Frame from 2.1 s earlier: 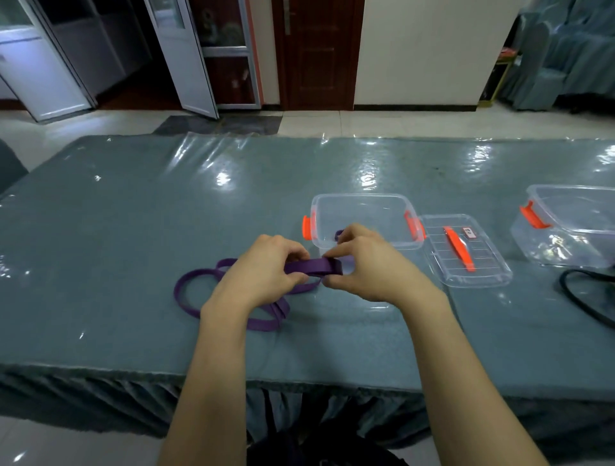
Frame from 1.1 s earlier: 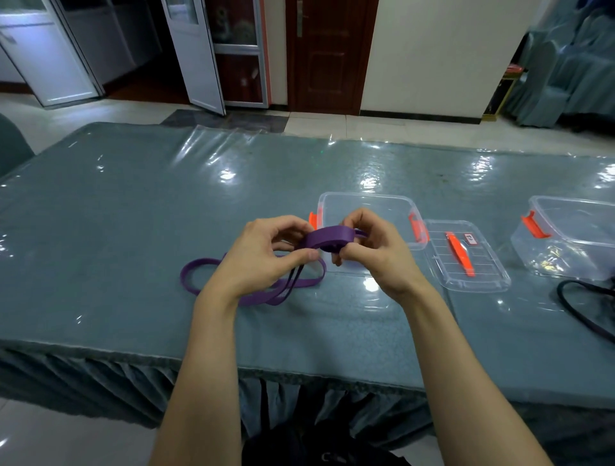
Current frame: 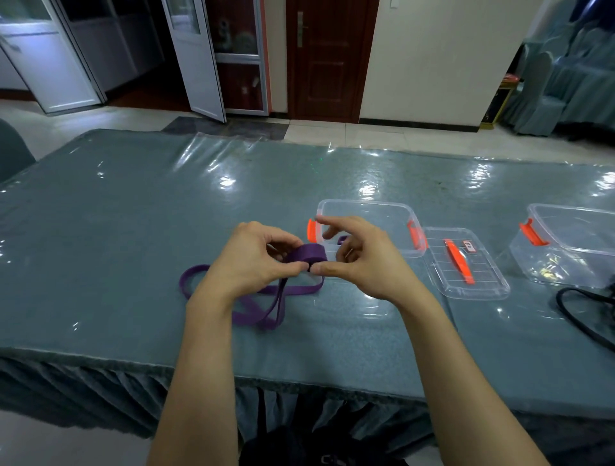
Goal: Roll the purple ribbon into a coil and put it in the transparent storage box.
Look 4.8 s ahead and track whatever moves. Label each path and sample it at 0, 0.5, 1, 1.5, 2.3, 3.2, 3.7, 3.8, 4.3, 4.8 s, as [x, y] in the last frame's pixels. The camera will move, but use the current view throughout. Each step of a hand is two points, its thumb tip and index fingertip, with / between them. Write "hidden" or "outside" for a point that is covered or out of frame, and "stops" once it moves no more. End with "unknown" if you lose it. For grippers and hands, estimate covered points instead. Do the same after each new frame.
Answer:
purple ribbon: [305, 257] [307, 248] [299, 256] [302, 225] [313, 251] [311, 270] [317, 233] [314, 230] [303, 234] [327, 53]
left hand: [305, 266]/[309, 249] [307, 270]/[309, 242] [301, 270]/[302, 251] [295, 248]/[293, 217] [317, 276]/[311, 255] [314, 286]/[311, 267] [308, 245]/[305, 217] [307, 250]/[302, 222] [296, 247]/[300, 218] [317, 58]/[312, 36]
right hand: [313, 269]/[316, 227] [319, 262]/[323, 249] [313, 273]/[311, 247] [311, 239]/[313, 222] [317, 268]/[327, 254] [313, 287]/[318, 256] [328, 241]/[329, 229] [325, 243]/[322, 230] [307, 246]/[313, 231] [338, 59]/[335, 55]

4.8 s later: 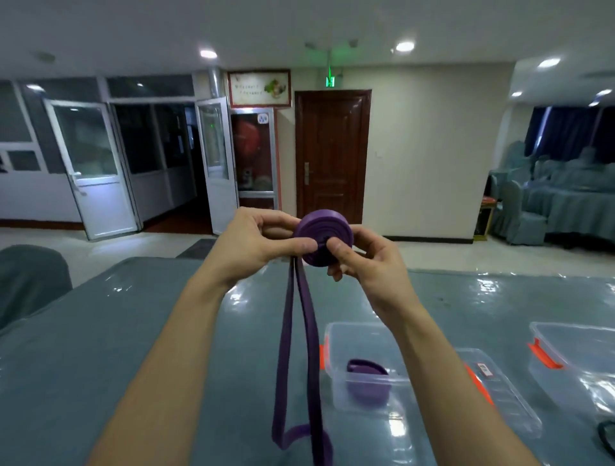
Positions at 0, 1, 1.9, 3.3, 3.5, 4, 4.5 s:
purple ribbon: [322, 238] [327, 228] [290, 234] [279, 253] [271, 263] [266, 276] [264, 300]
left hand: [315, 246]/[312, 228] [315, 226]/[314, 212] [284, 231]/[286, 221] [266, 253]/[272, 244] [262, 262]/[267, 252] [259, 272]/[267, 263] [257, 299]/[262, 291]
right hand: [329, 243]/[328, 236] [329, 237]/[329, 229] [293, 236]/[295, 230] [282, 257]/[283, 252] [271, 272]/[274, 265] [267, 280]/[272, 278] [265, 306]/[272, 296]

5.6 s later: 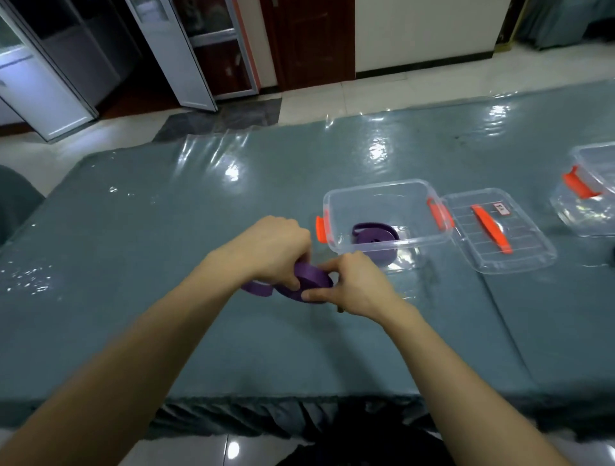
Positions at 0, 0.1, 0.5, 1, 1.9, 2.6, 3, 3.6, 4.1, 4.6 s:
purple ribbon: [306, 280] [312, 288] [358, 275] [388, 258] [454, 173] [432, 183] [400, 194] [374, 231] [372, 234] [381, 233]
left hand: [296, 283]/[296, 269] [306, 290]/[305, 273] [337, 288]/[343, 263] [381, 267]/[374, 251] [402, 160]/[404, 153] [403, 192]/[395, 174] [376, 200]/[370, 187] [363, 235]/[357, 224] [358, 235]/[352, 228] [374, 246]/[365, 236]
right hand: [303, 296]/[312, 283] [313, 298]/[321, 293] [368, 291]/[365, 276] [377, 270]/[386, 265] [450, 179]/[430, 186] [433, 191]/[420, 196] [393, 223]/[405, 189] [375, 254]/[387, 225] [379, 244]/[383, 233] [474, 219]/[474, 217]

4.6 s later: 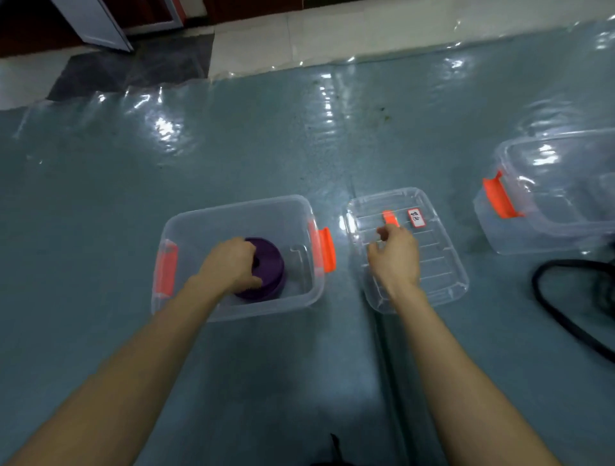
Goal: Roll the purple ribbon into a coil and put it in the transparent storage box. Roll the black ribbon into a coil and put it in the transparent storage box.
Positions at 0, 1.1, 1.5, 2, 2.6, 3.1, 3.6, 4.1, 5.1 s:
transparent lid with orange handle: [404, 248] [236, 237] [245, 248] [245, 249] [246, 248] [218, 246] stops
thin black ribbon: [577, 298] [577, 298] [577, 298] [577, 298] [577, 298] [577, 298] outside outside outside
left hand: [257, 277]/[247, 262] [121, 284]/[128, 279] [173, 283]/[171, 269] [170, 282]/[154, 276] [166, 283]/[163, 277] [238, 303]/[226, 276] [537, 348]/[509, 290] outside outside
right hand: [377, 243]/[380, 236] [227, 251]/[237, 233] [247, 256]/[250, 249] [310, 251]/[319, 226] [313, 252]/[317, 224] [390, 301]/[395, 300] outside outside outside

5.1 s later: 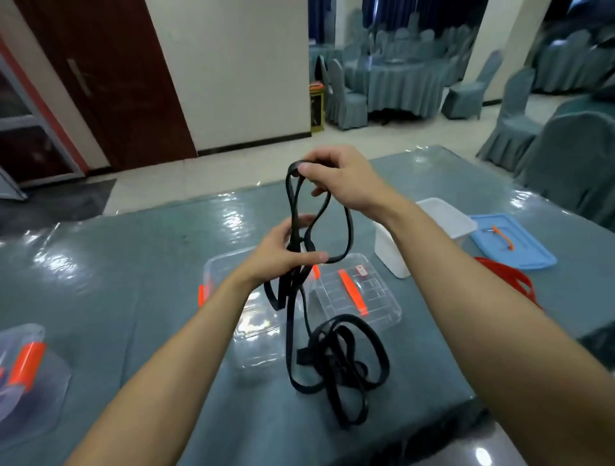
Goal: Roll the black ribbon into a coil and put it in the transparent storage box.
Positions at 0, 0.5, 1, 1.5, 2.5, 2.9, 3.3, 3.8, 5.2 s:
thin black ribbon: [300, 255] [123, 176] [19, 299] [63, 361] [13, 434] [115, 426] [129, 421] [134, 419] [99, 409]
left hand: [327, 254]/[317, 224] [139, 121]/[124, 127] [65, 290]/[62, 279] [27, 355]/[6, 322] [69, 333]/[62, 302] outside/[108, 432] [140, 437]/[122, 444] outside/[143, 446] outside
right hand: [301, 167]/[298, 176] [223, 79]/[212, 84] [153, 122]/[129, 125] [183, 273]/[176, 275] [126, 334]/[112, 348] [216, 403]/[230, 396] [237, 388]/[235, 391] [197, 435]/[207, 392] [194, 395]/[203, 378]

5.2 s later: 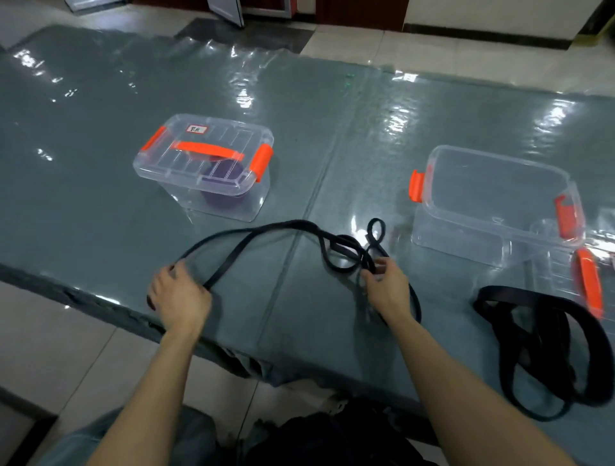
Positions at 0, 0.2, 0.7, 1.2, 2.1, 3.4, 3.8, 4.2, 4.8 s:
thin black ribbon: [322, 236] [321, 238] [352, 255] [371, 261] [361, 297] outside hidden hidden outside
left hand: [192, 294]/[182, 271] [271, 281]/[267, 252] [338, 263]/[327, 249] [351, 278]/[341, 260] [349, 313]/[350, 297] unknown
right hand: [363, 271]/[374, 262] [391, 248]/[400, 241] [498, 257]/[483, 257] [532, 235]/[513, 264] [398, 273]/[416, 283] unknown

